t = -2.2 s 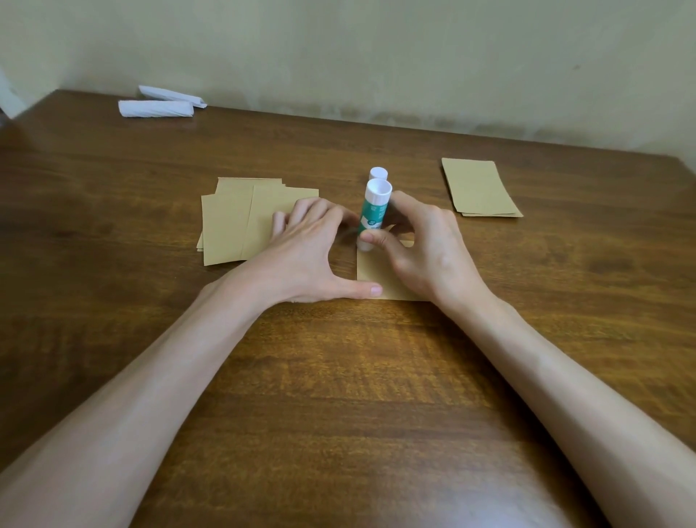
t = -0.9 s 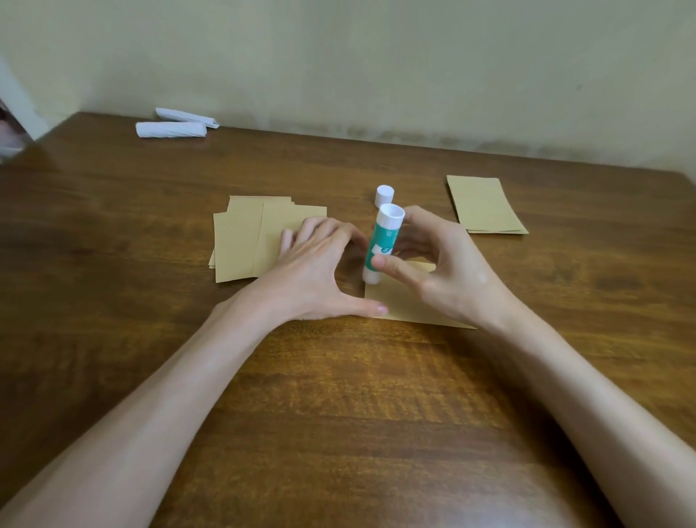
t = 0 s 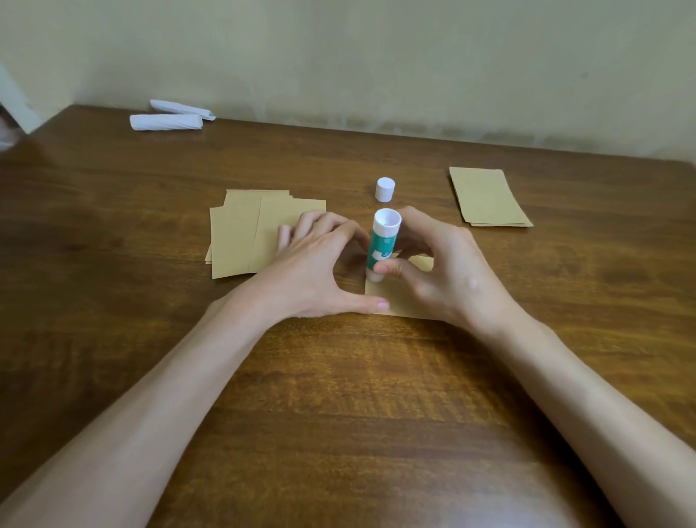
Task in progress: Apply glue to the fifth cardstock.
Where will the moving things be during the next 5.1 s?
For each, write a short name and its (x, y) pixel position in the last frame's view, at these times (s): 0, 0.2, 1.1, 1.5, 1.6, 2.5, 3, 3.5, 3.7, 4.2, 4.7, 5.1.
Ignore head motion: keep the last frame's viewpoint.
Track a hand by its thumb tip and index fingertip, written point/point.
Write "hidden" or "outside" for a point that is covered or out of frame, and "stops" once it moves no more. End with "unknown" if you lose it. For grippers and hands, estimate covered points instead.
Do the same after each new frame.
green and white glue stick: (381, 245) (381, 240) (394, 217) (397, 239) (389, 246) (392, 224) (395, 245) (393, 237) (395, 230) (404, 219) (400, 247) (399, 246)
left hand: (389, 302)/(368, 237) (390, 301)/(367, 236) (389, 303)/(367, 245) (390, 302)/(367, 242) (392, 302)/(368, 243) (391, 302)/(371, 248) (392, 302)/(369, 245) (391, 302)/(375, 255) (390, 302)/(373, 256) (390, 304)/(374, 257) (391, 304)/(377, 254) (392, 306)/(379, 259)
right hand: (376, 266)/(378, 238) (378, 261)/(380, 237) (386, 235)/(394, 212) (384, 257)/(397, 231) (378, 267)/(389, 240) (388, 243)/(392, 221) (387, 261)/(393, 240) (383, 258)/(396, 233) (386, 249)/(399, 229) (395, 235)/(404, 212) (391, 267)/(397, 245) (389, 268)/(395, 243)

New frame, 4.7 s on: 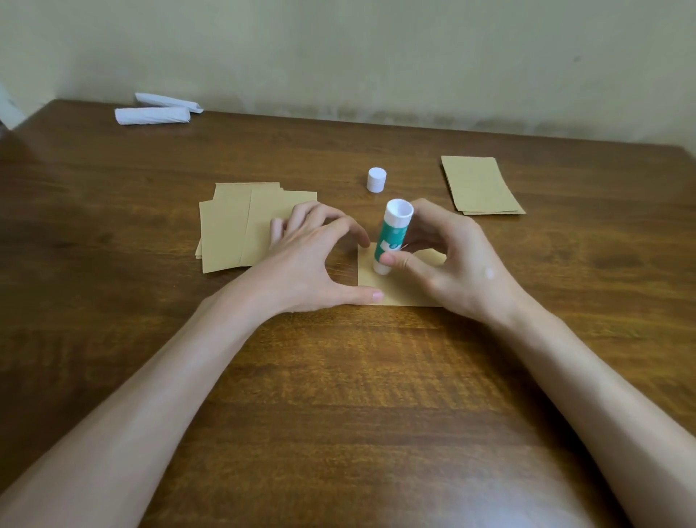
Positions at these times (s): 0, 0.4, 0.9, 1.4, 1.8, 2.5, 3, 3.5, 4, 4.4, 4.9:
green and white glue stick: (391, 236) (390, 236) (396, 223) (419, 202) (415, 220) (401, 232) (400, 217) (434, 186) (402, 216) (403, 214) (413, 213)
left hand: (384, 294)/(369, 244) (385, 296)/(372, 249) (384, 293)/(370, 250) (384, 294)/(373, 250) (385, 292)/(372, 248) (386, 292)/(374, 251) (386, 293)/(375, 252) (386, 292)/(375, 253) (387, 291)/(384, 251) (385, 291)/(384, 241) (384, 292)/(380, 238)
right hand: (383, 256)/(388, 234) (381, 257)/(387, 233) (394, 243)/(402, 225) (406, 217)/(418, 199) (404, 227)/(407, 217) (395, 249)/(400, 233) (393, 234)/(402, 216) (418, 197)/(429, 187) (395, 230)/(399, 196) (393, 229)/(410, 198) (405, 229)/(418, 204)

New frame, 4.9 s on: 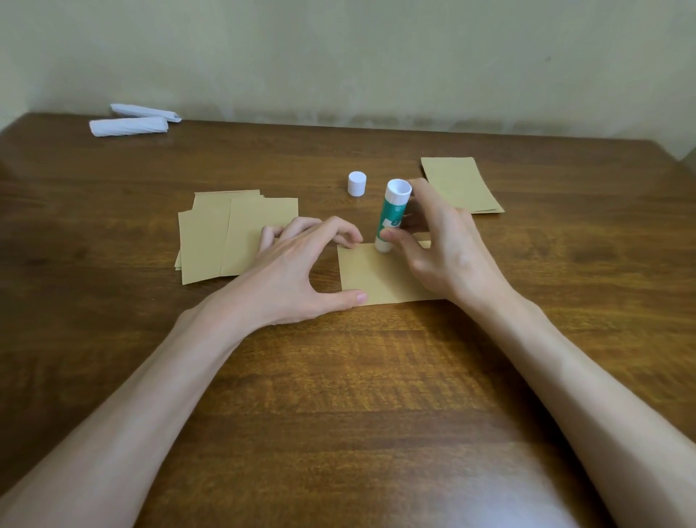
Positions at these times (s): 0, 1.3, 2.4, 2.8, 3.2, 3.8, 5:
green and white glue stick: (391, 216) (444, 209) (384, 224) (403, 225) (421, 222) (439, 221) (402, 212)
left hand: (366, 295)/(360, 242) (366, 296)/(360, 241) (366, 294)/(360, 235) (366, 294)/(360, 236) (368, 295)/(361, 237) (367, 295)/(360, 237) (360, 289)/(356, 217)
right hand: (384, 231)/(397, 206) (435, 218)/(447, 193) (371, 235)/(383, 223) (394, 237)/(401, 223) (413, 234)/(419, 213) (431, 234)/(436, 215) (386, 229)/(389, 189)

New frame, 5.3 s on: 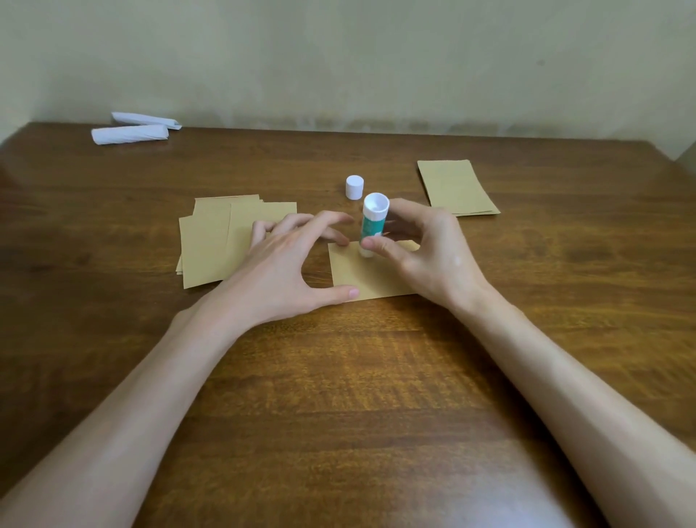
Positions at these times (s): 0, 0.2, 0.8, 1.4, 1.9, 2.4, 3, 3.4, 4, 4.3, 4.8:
green and white glue stick: (372, 225) (372, 223) (386, 226) (396, 226) (419, 223) (430, 224) (440, 198) (373, 231) (368, 233) (373, 233) (390, 231)
right hand: (366, 240)/(365, 215) (371, 237)/(364, 217) (378, 240)/(383, 224) (390, 241)/(397, 227) (413, 235)/(422, 224) (425, 236)/(433, 225) (428, 202)/(436, 188) (365, 244)/(371, 215) (369, 247)/(368, 229) (362, 250)/(378, 232) (380, 245)/(397, 231)

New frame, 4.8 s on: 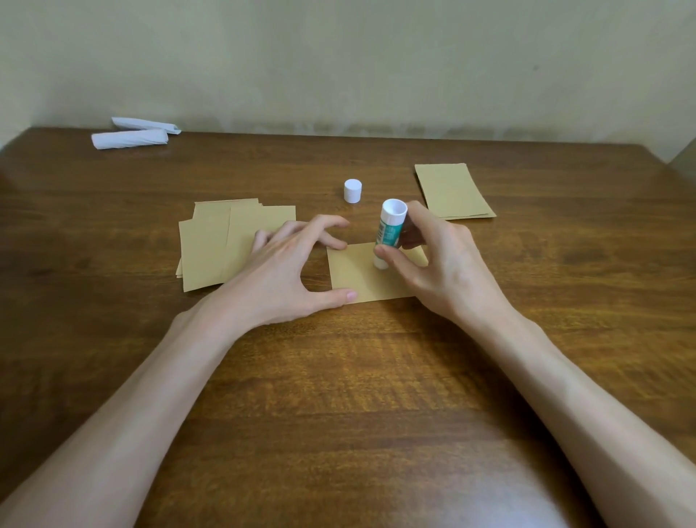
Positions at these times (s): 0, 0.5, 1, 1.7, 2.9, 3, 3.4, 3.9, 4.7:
green and white glue stick: (388, 234) (405, 233) (421, 231) (430, 230) (370, 232) (367, 232) (379, 233) (416, 228) (443, 200)
right hand: (378, 248)/(395, 234) (396, 248)/(411, 236) (412, 246)/(426, 232) (423, 245)/(435, 228) (367, 246)/(373, 208) (361, 246)/(368, 212) (377, 246)/(381, 227) (412, 241)/(419, 220) (429, 209)/(445, 187)

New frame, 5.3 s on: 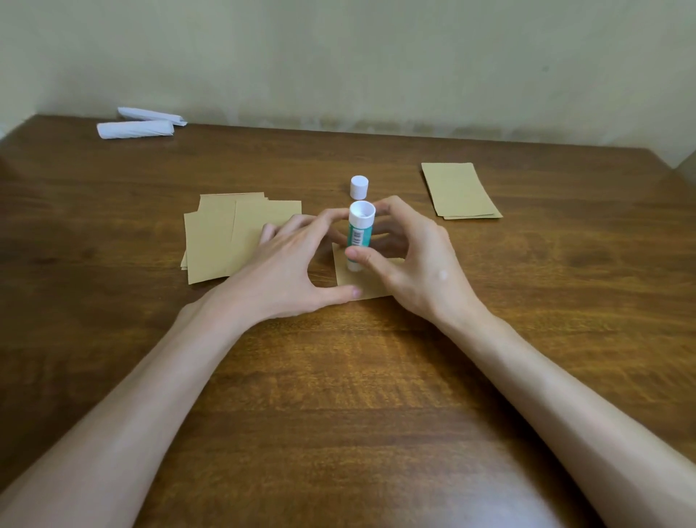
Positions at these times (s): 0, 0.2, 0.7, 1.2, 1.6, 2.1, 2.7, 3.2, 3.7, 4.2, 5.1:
green and white glue stick: (359, 235) (359, 237) (351, 240) (346, 242) (356, 243) (363, 242) (374, 241) (385, 241) (405, 240) (428, 238) (445, 208)
right hand: (349, 252)/(361, 218) (342, 253)/(368, 224) (354, 254)/(348, 221) (343, 256)/(343, 223) (364, 258)/(352, 230) (365, 257)/(361, 233) (376, 258)/(374, 233) (378, 255)/(385, 230) (401, 255)/(408, 234) (421, 255)/(435, 233) (429, 219)/(438, 200)

